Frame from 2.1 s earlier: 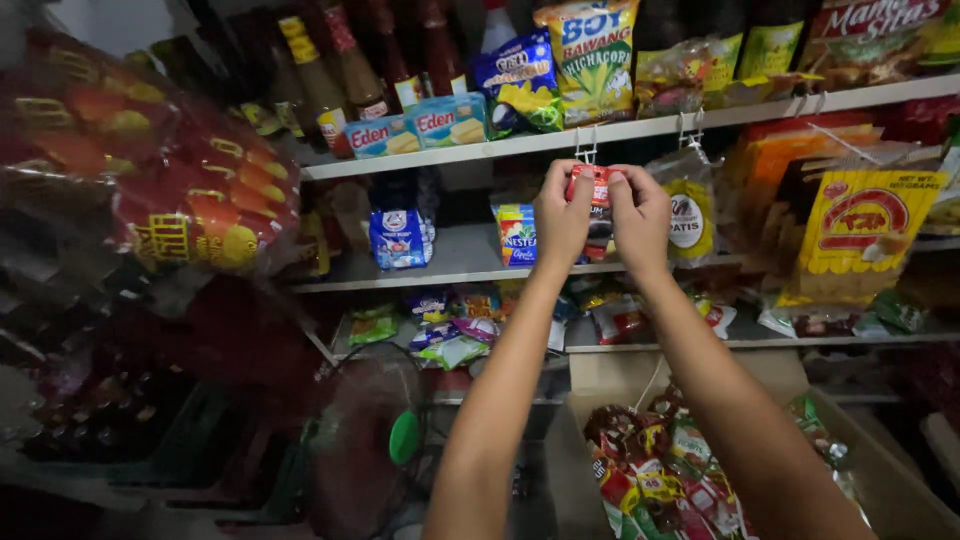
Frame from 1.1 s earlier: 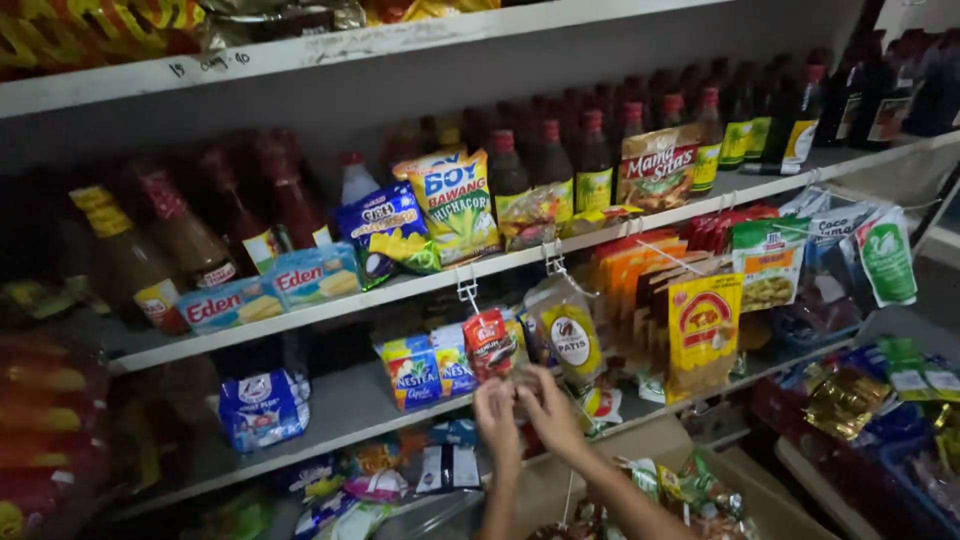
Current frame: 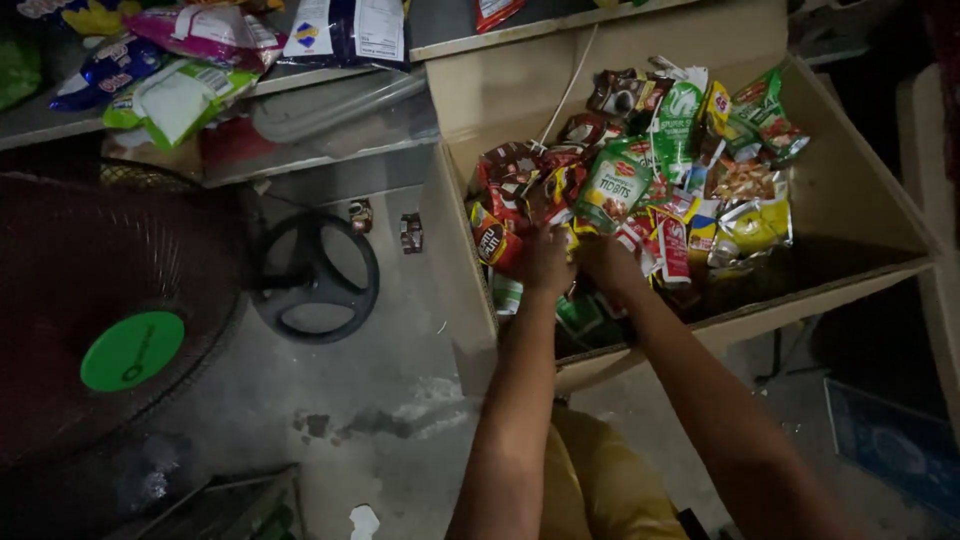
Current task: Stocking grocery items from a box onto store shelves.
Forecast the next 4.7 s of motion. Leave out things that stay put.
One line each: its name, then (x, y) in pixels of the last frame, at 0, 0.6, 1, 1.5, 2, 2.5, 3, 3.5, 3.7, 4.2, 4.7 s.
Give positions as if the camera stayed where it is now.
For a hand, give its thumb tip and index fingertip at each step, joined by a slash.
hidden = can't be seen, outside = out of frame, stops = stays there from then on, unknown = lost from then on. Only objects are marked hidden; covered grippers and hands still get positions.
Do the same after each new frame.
yellow coffee sachet: (569, 240) (580, 263) (615, 284) hidden hidden outside outside hidden hidden hidden hidden
yellow coffee sachet: (557, 187) (557, 187) (557, 187) (557, 187) (557, 187) (557, 187) (557, 187) (557, 187) (557, 187) (557, 187) (556, 214)
left hand: (576, 261)/(565, 227) (576, 259)/(571, 252) (642, 221)/(626, 214) unknown
right hand: (580, 252)/(590, 229) (580, 279)/(581, 263) (672, 236)/(659, 230) unknown

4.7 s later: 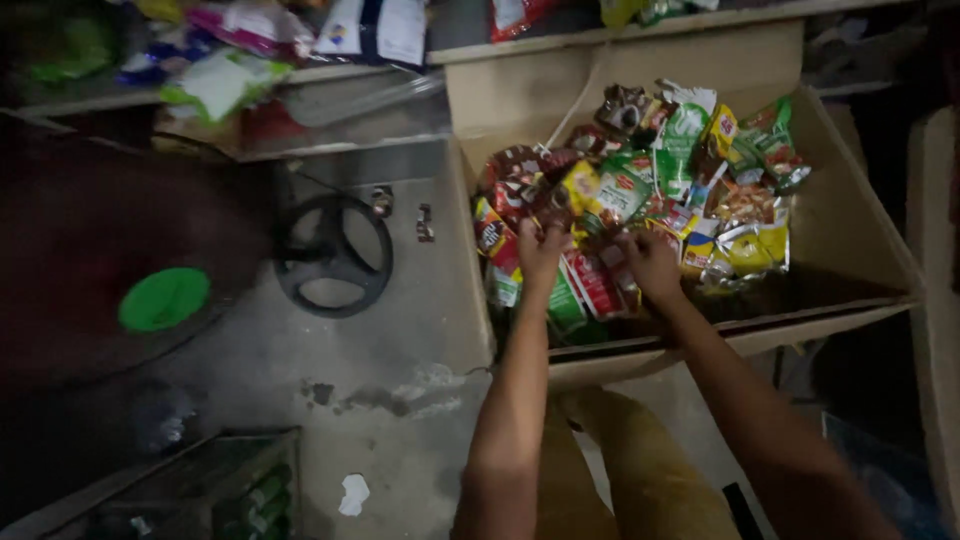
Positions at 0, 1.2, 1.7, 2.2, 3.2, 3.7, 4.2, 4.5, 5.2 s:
red coffee sachet: hidden hidden hidden hidden hidden hidden hidden (533, 236) (564, 315)
green Del Monte pineapple pouch: (622, 187) (622, 187) (622, 187) (609, 204) (582, 237) (581, 230) (611, 222) stops

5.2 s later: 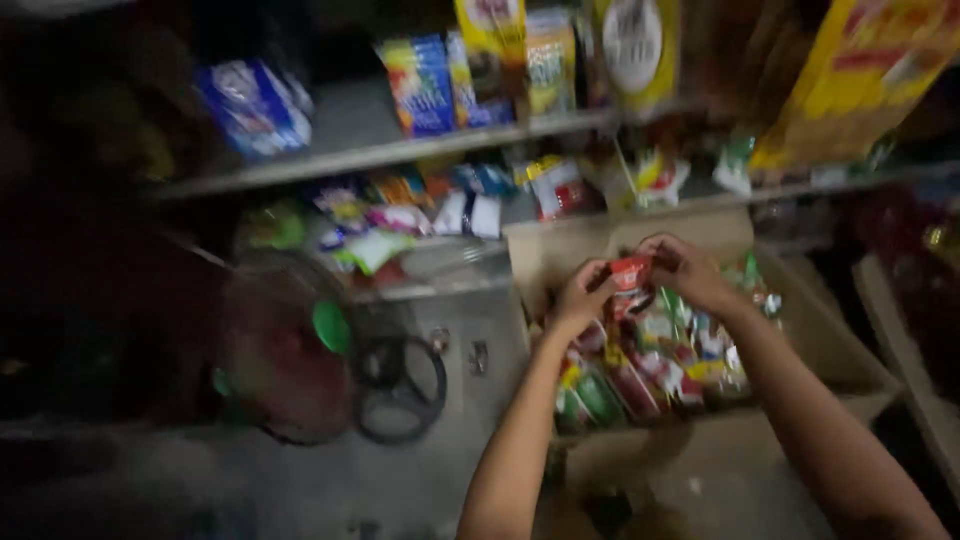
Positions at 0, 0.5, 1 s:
red coffee sachet: (630, 285) (552, 87) (511, 51)
left hand: (619, 279)/(615, 266) (534, 29)/(531, 39) outside
right hand: (644, 271)/(640, 254) (564, 32)/(571, 15) outside

